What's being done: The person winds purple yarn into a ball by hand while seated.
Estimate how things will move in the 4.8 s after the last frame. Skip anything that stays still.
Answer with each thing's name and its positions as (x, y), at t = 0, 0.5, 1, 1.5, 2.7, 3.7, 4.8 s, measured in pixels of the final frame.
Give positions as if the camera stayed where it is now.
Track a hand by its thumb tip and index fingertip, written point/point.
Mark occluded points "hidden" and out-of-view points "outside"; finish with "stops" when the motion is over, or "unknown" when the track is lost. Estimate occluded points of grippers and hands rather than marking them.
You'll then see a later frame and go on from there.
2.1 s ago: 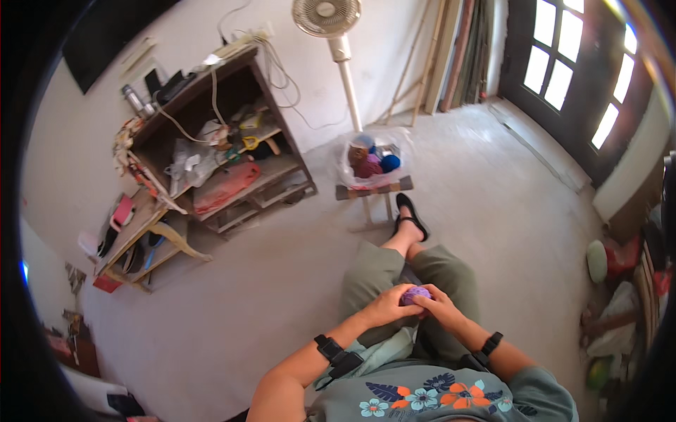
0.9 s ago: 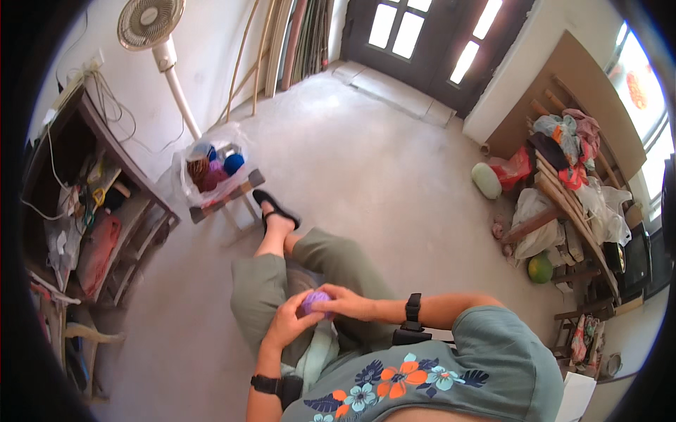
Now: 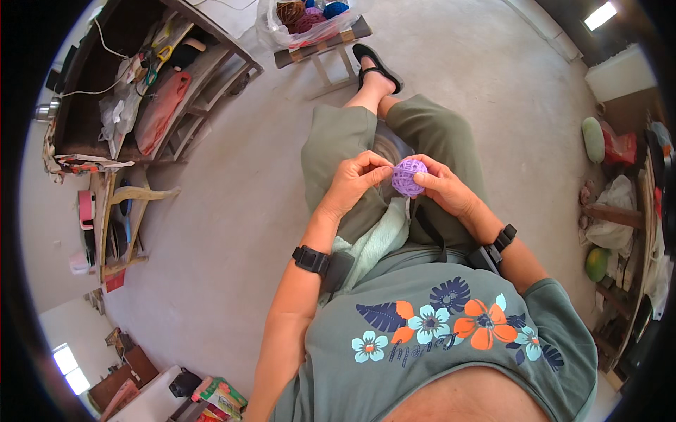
purple yarn ball: (410, 177) (403, 172) (404, 160) (404, 187) (410, 182) (405, 204) (402, 197)
left hand: (389, 170)/(390, 170) (387, 167)/(392, 166) (388, 196)/(393, 200) (382, 173)/(386, 176) (385, 175)/(390, 177) (385, 175)/(385, 179) (383, 176)/(385, 179)
right hand: (416, 174)/(403, 164) (416, 173)/(399, 152) (402, 164)/(406, 144) (413, 173)/(391, 173) (426, 183)/(398, 157) (414, 204)/(390, 182) (411, 192)/(390, 175)

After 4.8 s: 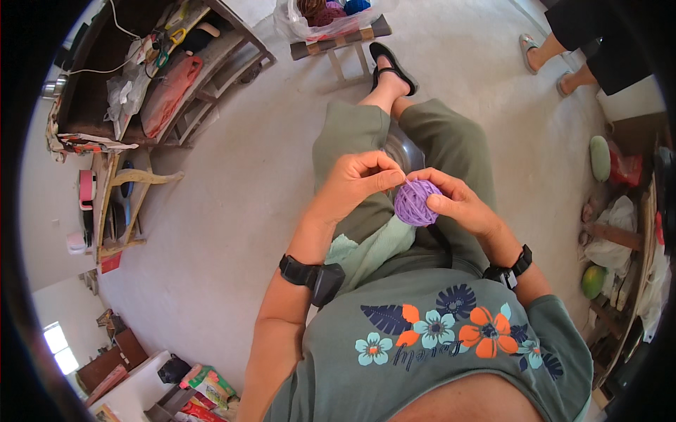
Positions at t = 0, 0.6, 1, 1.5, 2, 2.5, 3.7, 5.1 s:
purple yarn ball: (417, 203) (424, 165) (418, 179) (429, 181) (428, 159) (420, 200) (428, 173) (433, 154)
left hand: (400, 179)/(402, 182) (414, 197)/(414, 198) (403, 183)/(404, 187) (403, 174)/(408, 177) (412, 202)/(418, 200) (403, 183)/(409, 184) (401, 176)/(408, 181) (397, 179)/(406, 178)
right hand: (428, 199)/(406, 178) (426, 169)/(427, 152) (414, 176)/(410, 170) (446, 168)/(419, 163) (426, 166)/(431, 145) (428, 189)/(408, 188) (444, 166)/(419, 157) (452, 153)/(426, 133)

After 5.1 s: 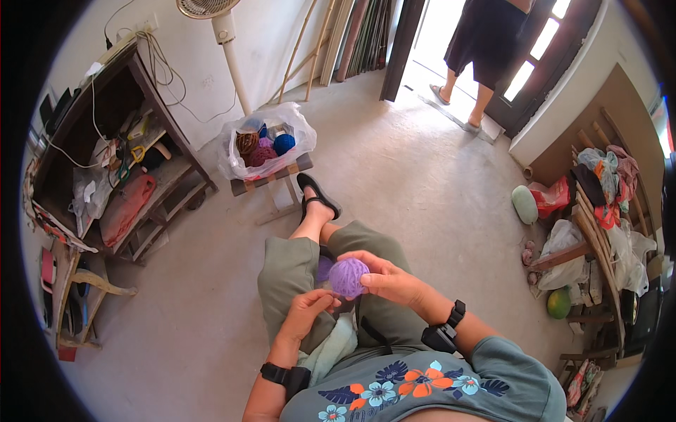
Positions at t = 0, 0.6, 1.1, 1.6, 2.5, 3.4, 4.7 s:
purple yarn ball: (349, 277) (350, 311) (345, 281) (349, 299) (349, 276) (343, 273) (349, 272)
left hand: (329, 298)/(337, 296) (334, 307)/(336, 308) (329, 299)/(336, 297) (334, 309)/(336, 310) (336, 311)/(340, 309) (334, 305)/(341, 302) (332, 309)/(336, 308)
right hand: (361, 274)/(342, 262) (345, 305)/(346, 305) (359, 278)/(340, 263) (340, 301)/(341, 286) (343, 284)/(347, 259) (349, 275)/(341, 259) (340, 283)/(345, 256)

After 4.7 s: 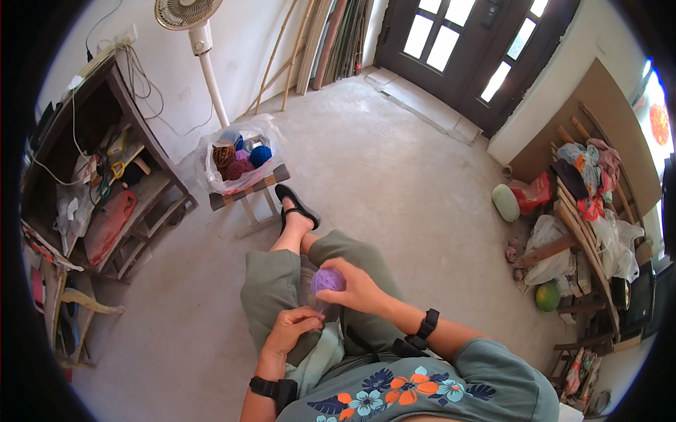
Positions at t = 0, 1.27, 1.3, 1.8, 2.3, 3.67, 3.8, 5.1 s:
purple yarn ball: (328, 284) (329, 294) (330, 300) (326, 312) (328, 294) (329, 330) (324, 319) (322, 291)
right hand: (320, 294)/(323, 268) (322, 304)/(324, 284) (322, 305)/(323, 288) (334, 314)/(320, 297) (325, 304)/(327, 280) (329, 327)/(320, 320) (330, 317)/(315, 305) (330, 300)/(320, 273)

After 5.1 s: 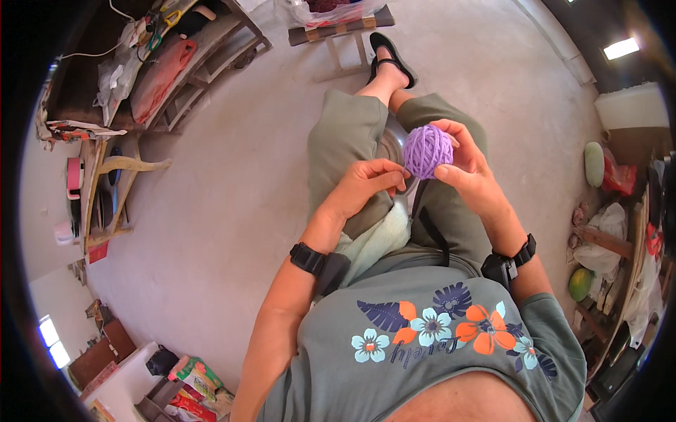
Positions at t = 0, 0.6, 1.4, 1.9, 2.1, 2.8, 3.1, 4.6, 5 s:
purple yarn ball: (427, 152) (414, 208) (424, 169) (415, 178) (417, 161) (530, 95) (498, 96) (414, 184) (425, 175)
left hand: (398, 175)/(405, 177) (397, 186)/(398, 190) (399, 193)/(404, 194) (392, 168)/(401, 173) (397, 173)/(408, 176) (399, 177)/(411, 176) (400, 184)/(413, 184) (399, 177)/(400, 184) (400, 164)/(402, 169)
right hand: (437, 168)/(429, 128) (416, 207)/(406, 189) (421, 176)/(424, 151) (429, 191)/(411, 152) (430, 178)/(417, 137) (559, 114)/(521, 68) (522, 103)/(509, 76) (417, 181)/(403, 170) (443, 175)/(416, 156)

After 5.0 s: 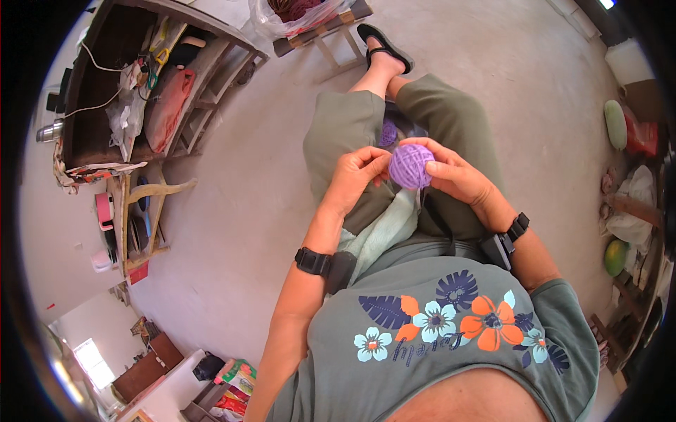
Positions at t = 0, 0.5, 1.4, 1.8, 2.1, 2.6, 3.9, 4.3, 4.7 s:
purple yarn ball: (412, 166) (411, 156) (414, 145) (408, 196) (413, 157) (412, 151) (409, 201) (420, 153) (420, 163)
left hand: (389, 158)/(393, 162) (402, 202)/(409, 201) (395, 205)/(401, 202) (384, 179)/(389, 182) (385, 168)/(392, 168) (398, 206)/(406, 206) (383, 177)/(386, 182) (399, 178)/(402, 181) (398, 198)/(404, 197)
right hand: (428, 164)/(403, 147) (414, 161)/(410, 136) (423, 153)/(411, 121) (407, 187)/(395, 180) (433, 152)/(404, 133) (411, 162)/(412, 128) (410, 198)/(394, 180) (423, 169)/(415, 128) (413, 177)/(416, 143)

